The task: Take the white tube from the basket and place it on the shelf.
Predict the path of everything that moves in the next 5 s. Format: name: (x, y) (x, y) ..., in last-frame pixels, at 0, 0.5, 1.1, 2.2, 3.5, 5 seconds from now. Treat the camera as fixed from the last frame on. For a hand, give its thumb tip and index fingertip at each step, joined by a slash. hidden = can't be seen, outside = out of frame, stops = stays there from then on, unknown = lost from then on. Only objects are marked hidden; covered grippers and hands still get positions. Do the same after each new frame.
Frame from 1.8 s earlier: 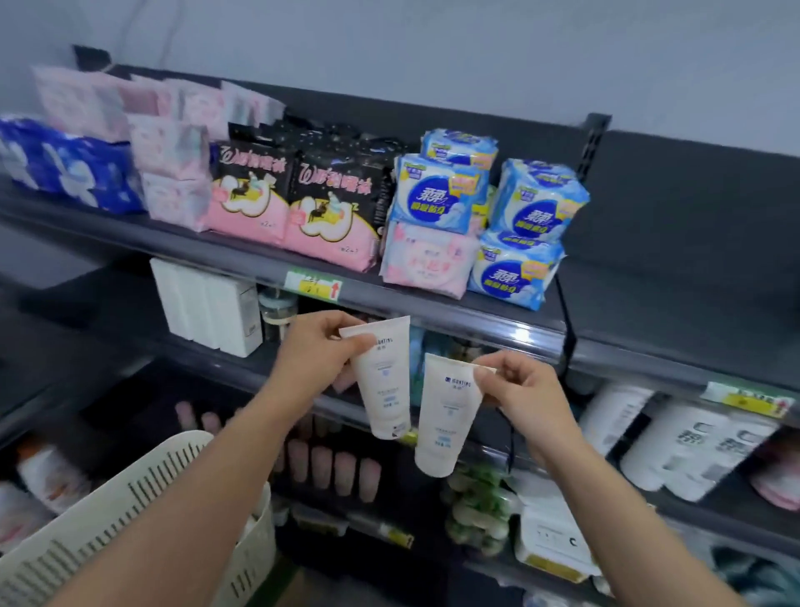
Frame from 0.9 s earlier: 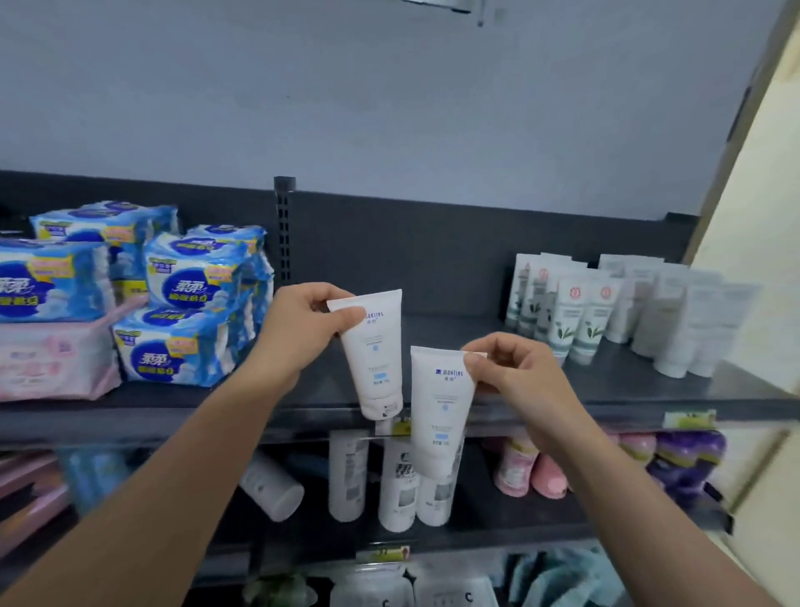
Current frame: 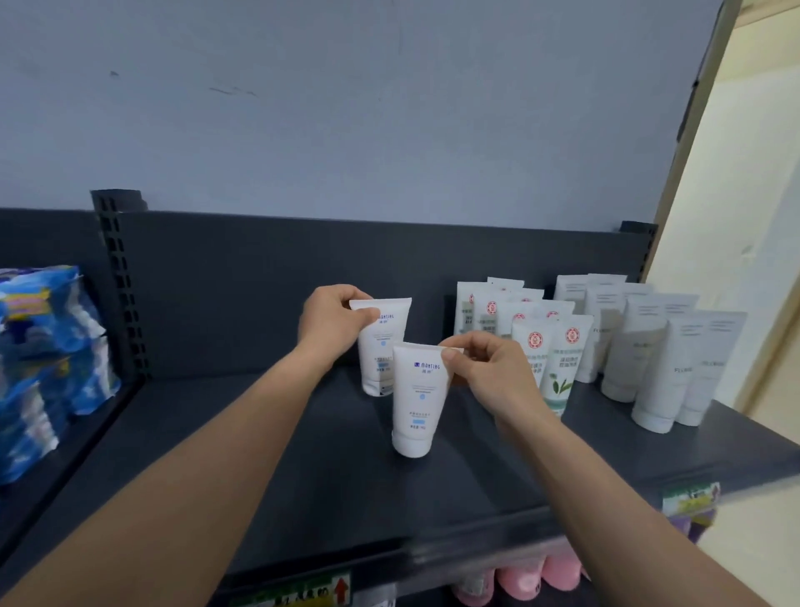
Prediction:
white tube with blue logo: (381, 344) (387, 329) (383, 328) (400, 399) stops
white tube with blue logo: (419, 398) (413, 355) (408, 340) (448, 428) stops
left hand: (374, 312)/(376, 308) (385, 308)/(388, 304) (374, 310)/(374, 297) outside unknown
right hand: (443, 354)/(437, 353) (436, 327)/(428, 327) (429, 311)/(421, 309) (126, 573)/(133, 488) unknown

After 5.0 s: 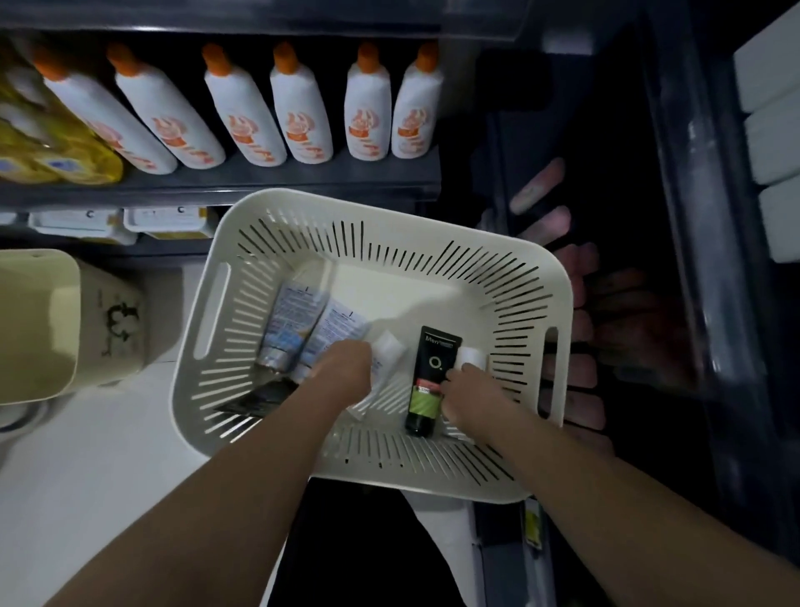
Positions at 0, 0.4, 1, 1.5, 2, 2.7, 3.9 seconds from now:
white tube with blue logo: (381, 363) (389, 356) (370, 328) (407, 300) (442, 387) hidden hidden
white tube with blue logo: (470, 365) (470, 358) (423, 365) (502, 380) outside hidden hidden
left hand: (359, 377)/(358, 359) (375, 380)/(363, 354) (361, 334)/(346, 324) (386, 287)/(380, 278) (434, 300)/(422, 305) unknown
right hand: (460, 407)/(458, 397) (439, 405)/(440, 397) (428, 351)/(423, 356) (524, 328)/(519, 326) (612, 424)/(609, 437) unknown

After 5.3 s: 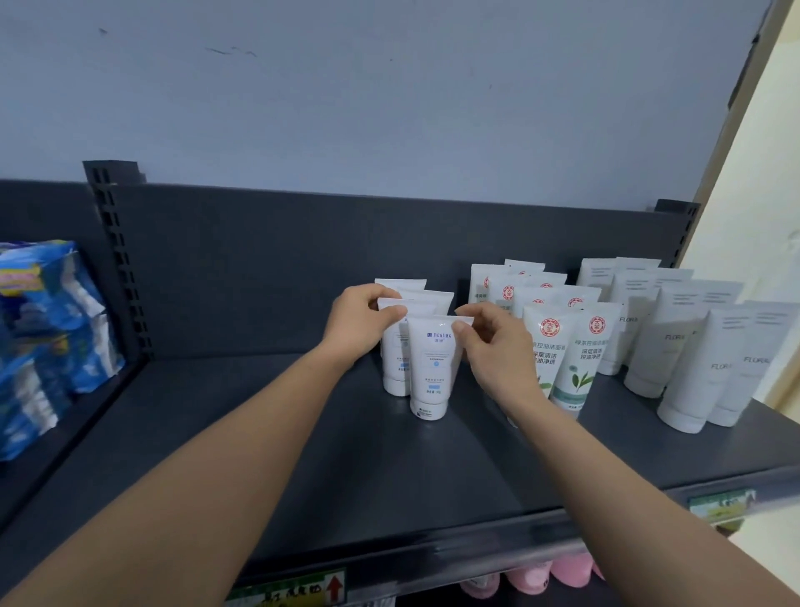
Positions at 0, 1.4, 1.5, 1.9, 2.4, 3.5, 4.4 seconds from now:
right hand: (457, 320)/(453, 313) outside unknown

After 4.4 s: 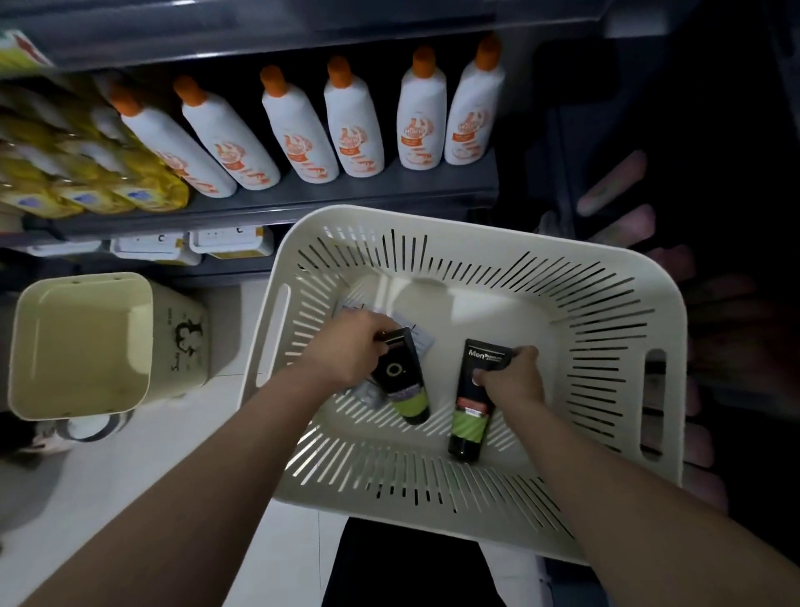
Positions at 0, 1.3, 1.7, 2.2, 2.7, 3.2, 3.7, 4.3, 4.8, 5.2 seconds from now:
black and green tube with purple stripe: (400, 374) outside hidden hidden hidden hidden hidden hidden hidden hidden
black and green tube with red stripe: (475, 399) outside hidden hidden hidden hidden hidden hidden hidden hidden
left hand: (382, 343)/(395, 337) (650, 454)/(697, 523) unknown
right hand: (474, 374)/(506, 358) outside unknown

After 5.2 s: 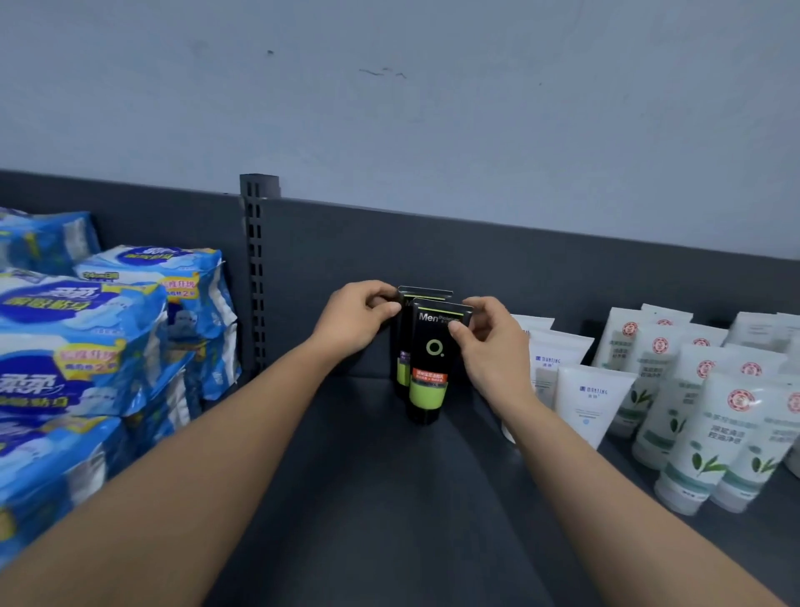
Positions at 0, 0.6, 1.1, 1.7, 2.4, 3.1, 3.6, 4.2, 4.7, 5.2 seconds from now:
black and green tube with purple stripe: (404, 343) (412, 322) stops
black and green tube with red stripe: (432, 360) (437, 344) stops
left hand: (395, 305)/(396, 294) (280, 450)/(261, 425) outside unknown
right hand: (453, 319)/(460, 303) (377, 459)/(381, 400) outside unknown

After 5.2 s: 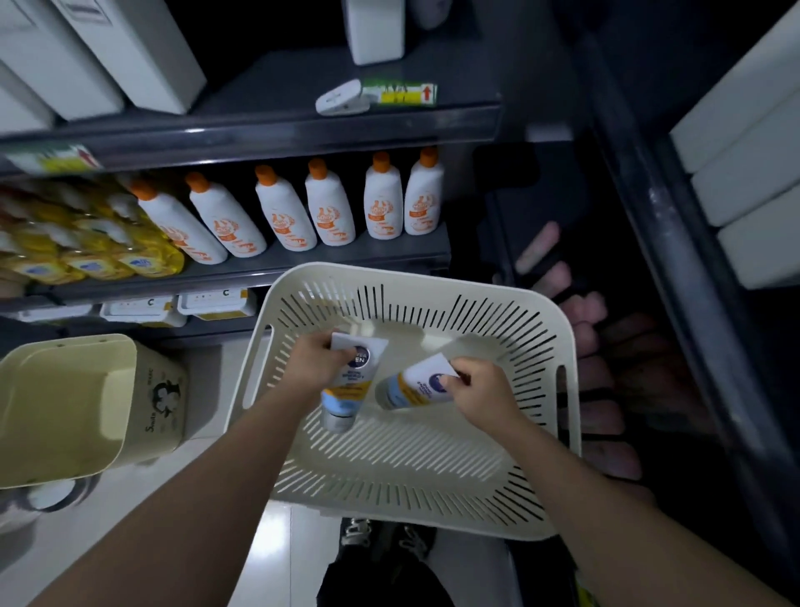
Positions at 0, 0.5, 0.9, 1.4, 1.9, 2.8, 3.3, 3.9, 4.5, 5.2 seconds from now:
Nivea tube with yellow and blue bands: (350, 380) (403, 358) (555, 442) hidden hidden hidden hidden hidden hidden hidden
Nivea tube with yellow and blue bands: (419, 384) (527, 404) outside hidden hidden hidden hidden hidden hidden hidden
left hand: (349, 355)/(353, 348) (408, 322)/(407, 314) (606, 390)/(648, 418) unknown
right hand: (443, 378)/(456, 392) (541, 367)/(543, 369) outside unknown

